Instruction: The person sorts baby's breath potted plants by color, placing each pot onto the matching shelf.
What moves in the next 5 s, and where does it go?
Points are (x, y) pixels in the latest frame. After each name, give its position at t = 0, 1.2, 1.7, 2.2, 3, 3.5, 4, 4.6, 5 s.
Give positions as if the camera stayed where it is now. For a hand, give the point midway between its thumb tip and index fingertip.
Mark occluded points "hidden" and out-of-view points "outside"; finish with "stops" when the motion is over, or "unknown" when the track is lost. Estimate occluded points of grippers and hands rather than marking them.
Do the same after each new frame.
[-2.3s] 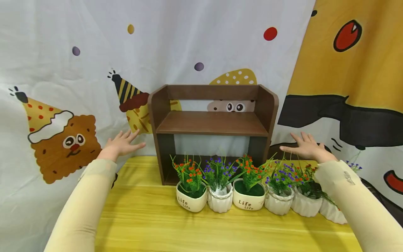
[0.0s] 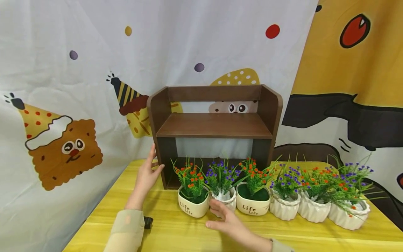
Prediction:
orange flowers in cream oval Life pot: (193, 197) (193, 197) (193, 197) (189, 192) (186, 192) (184, 194) (183, 198) (185, 200) (189, 196)
right hand: (210, 211) (202, 213) (201, 208) (197, 200) (193, 192) (188, 197) (189, 199) (190, 200) (195, 198)

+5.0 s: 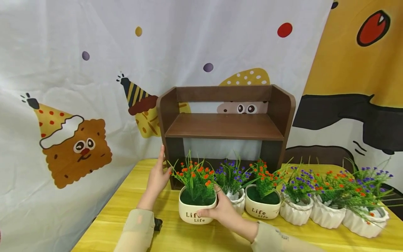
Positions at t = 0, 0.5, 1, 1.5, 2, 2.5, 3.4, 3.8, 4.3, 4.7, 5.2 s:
orange flowers in cream oval Life pot: (198, 197) (203, 192) (205, 185) (209, 176) (214, 154) (215, 135) (206, 106) (200, 96) (196, 94) stops
right hand: (204, 199) (207, 193) (208, 184) (213, 176) (219, 159) (221, 140) (212, 108) (207, 96) (202, 92) (201, 96) (199, 96)

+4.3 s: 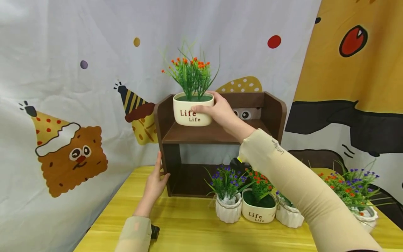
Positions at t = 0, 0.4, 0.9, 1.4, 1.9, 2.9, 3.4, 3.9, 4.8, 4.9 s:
orange flowers in cream oval Life pot: (193, 100) (192, 103) (191, 102) (188, 108) (182, 114) (180, 119) stops
right hand: (199, 99) (197, 102) (196, 102) (193, 108) (188, 114) (185, 118) (184, 118) (193, 116) (224, 179) (229, 195)

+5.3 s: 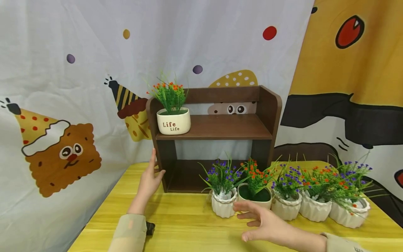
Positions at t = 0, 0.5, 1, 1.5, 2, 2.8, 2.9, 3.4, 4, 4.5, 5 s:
purple flowers in white ribbed pot: (223, 195) (223, 195) (223, 195) (220, 194) (218, 193) (217, 193) (217, 193) (211, 195) (197, 197) (195, 195) (192, 191)
right hand: (238, 218) (238, 215) (232, 212) (227, 206) (224, 199) (216, 194) (216, 193) (211, 196) (196, 196) (194, 195) (191, 191)

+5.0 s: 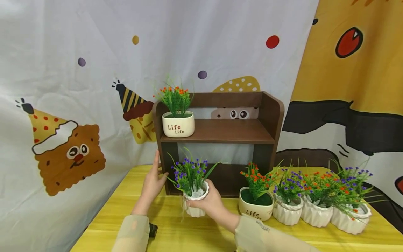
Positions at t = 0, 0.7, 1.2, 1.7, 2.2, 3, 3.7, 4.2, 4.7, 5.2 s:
purple flowers in white ribbed pot: (195, 193) (194, 184) (189, 177) (188, 174) (188, 171) (185, 172) stops
right hand: (194, 193) (193, 184) (188, 177) (187, 173) (188, 170) (185, 171) (184, 171) (184, 171) (186, 173) (194, 187)

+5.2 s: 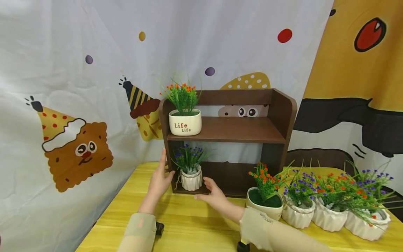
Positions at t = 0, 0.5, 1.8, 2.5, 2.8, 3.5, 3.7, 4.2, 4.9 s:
orange flowers in cream oval Life pot: (265, 199) (265, 199) (261, 199) (256, 199) (255, 199) (253, 199) (251, 196) (249, 189) (248, 176)
right hand: (200, 187) (230, 211) (278, 217) (268, 205) (264, 200) (259, 199) (258, 197) (256, 191) (253, 176)

